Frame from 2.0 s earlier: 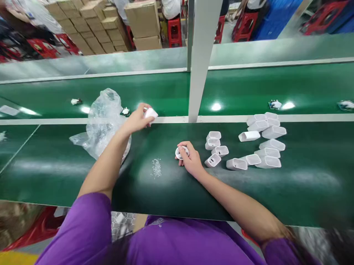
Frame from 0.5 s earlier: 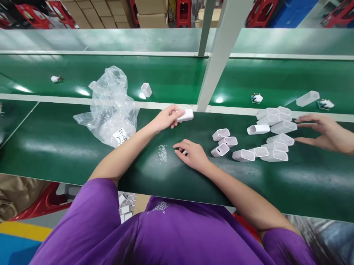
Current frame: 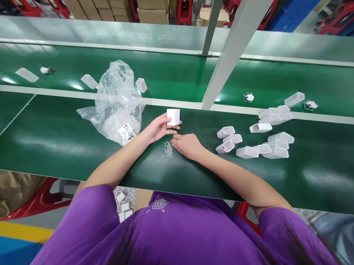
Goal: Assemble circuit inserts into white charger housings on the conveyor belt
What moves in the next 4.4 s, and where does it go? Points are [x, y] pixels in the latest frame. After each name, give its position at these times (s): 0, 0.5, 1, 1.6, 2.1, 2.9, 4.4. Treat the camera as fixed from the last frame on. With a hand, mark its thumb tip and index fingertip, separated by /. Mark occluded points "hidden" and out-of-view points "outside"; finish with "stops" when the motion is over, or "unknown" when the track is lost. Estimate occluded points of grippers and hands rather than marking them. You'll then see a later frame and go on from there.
white charger housing: [173, 117] [169, 118] [185, 135] [188, 139] [190, 141] [190, 142] [183, 138]
white ring-shaped pressing tool: [190, 146] [191, 143] [208, 145] [206, 146] [207, 143] hidden [206, 140]
left hand: [173, 118]/[177, 115] [172, 121]/[175, 115] [186, 144]/[190, 132] [192, 142]/[195, 132] [193, 144]/[193, 134] [197, 151]/[193, 137] [187, 130]/[187, 130]
right hand: [175, 142]/[174, 144] [181, 139]/[180, 141] [201, 131]/[197, 135] [198, 137]/[194, 139] [201, 133]/[197, 136] [200, 138]/[197, 138] [205, 130]/[201, 128]

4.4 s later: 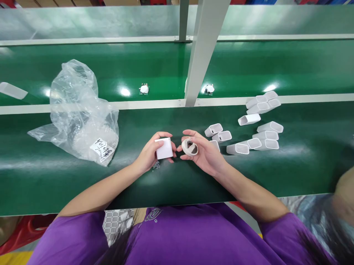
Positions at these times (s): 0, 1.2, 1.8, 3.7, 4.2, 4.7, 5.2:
white charger housing: [164, 148] [169, 160] [169, 157] [151, 86] [146, 85] stops
white charger housing: [213, 130] [213, 130] [213, 130] [213, 130] [213, 130] [211, 127] [150, 118]
white ring-shaped pressing tool: [190, 147] [179, 158] [182, 153] [179, 150] [176, 151] [177, 164] [179, 168]
left hand: [166, 140]/[169, 136] [173, 156]/[170, 151] [171, 153]/[170, 149] [169, 90]/[163, 78] [190, 107]/[190, 103] [211, 132]/[214, 131] [138, 112]/[146, 119]
right hand: [187, 137]/[183, 133] [181, 152]/[171, 155] [183, 146]/[176, 146] [177, 144]/[169, 140] [171, 149]/[165, 149] [166, 158]/[166, 158] [161, 158]/[165, 152]

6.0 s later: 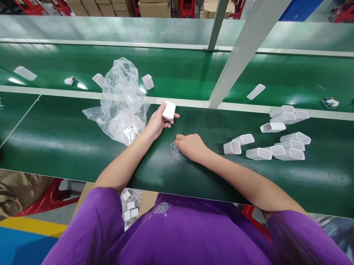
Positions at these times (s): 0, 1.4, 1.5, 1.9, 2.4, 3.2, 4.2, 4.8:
white charger housing: [169, 110] [195, 134] [195, 135] [199, 136] [198, 136] [196, 136] [191, 134] [197, 142]
white ring-shaped pressing tool: hidden [215, 146] [215, 146] [218, 144] [220, 143] hidden [211, 135] [214, 140]
left hand: [167, 97]/[174, 108] [195, 128]/[198, 121] [198, 131]/[199, 124] [205, 142]/[201, 128] [204, 146]/[200, 129] [201, 144]/[198, 127] [195, 129]/[192, 125] [200, 141]/[196, 134]
right hand: [181, 142]/[179, 146] [206, 131]/[203, 133] [207, 131]/[203, 132] [211, 131]/[205, 132] [210, 133]/[203, 133] [206, 137]/[197, 133] [208, 127]/[203, 126] [209, 134]/[209, 134]

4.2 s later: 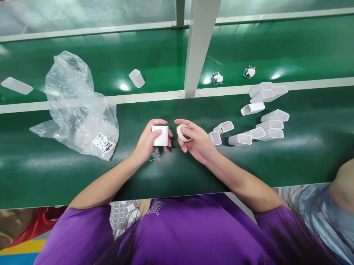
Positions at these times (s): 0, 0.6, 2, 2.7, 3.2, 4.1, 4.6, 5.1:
white charger housing: [160, 135] [167, 145] [167, 141] [139, 85] [133, 82] [96, 94] [96, 94] hidden
white charger housing: [215, 138] [215, 138] [215, 138] [215, 138] [215, 138] [215, 138] [203, 128] [173, 142]
white ring-shaped pressing tool: [184, 132] [186, 138] [182, 134] [178, 145] [168, 151] [188, 158] [209, 165] [202, 140]
left hand: [164, 129]/[164, 123] [173, 142]/[170, 133] [171, 136]/[167, 130] [144, 83]/[138, 77] [139, 77]/[135, 75] [180, 123]/[181, 114] [200, 127]/[201, 117] [172, 151]/[180, 131]
right hand: [177, 125]/[175, 124] [179, 133]/[180, 132] [177, 126]/[177, 127] [168, 141]/[168, 143] [162, 150]/[160, 150] [165, 156]/[166, 156] [192, 161]/[191, 165] [189, 127]/[187, 129]

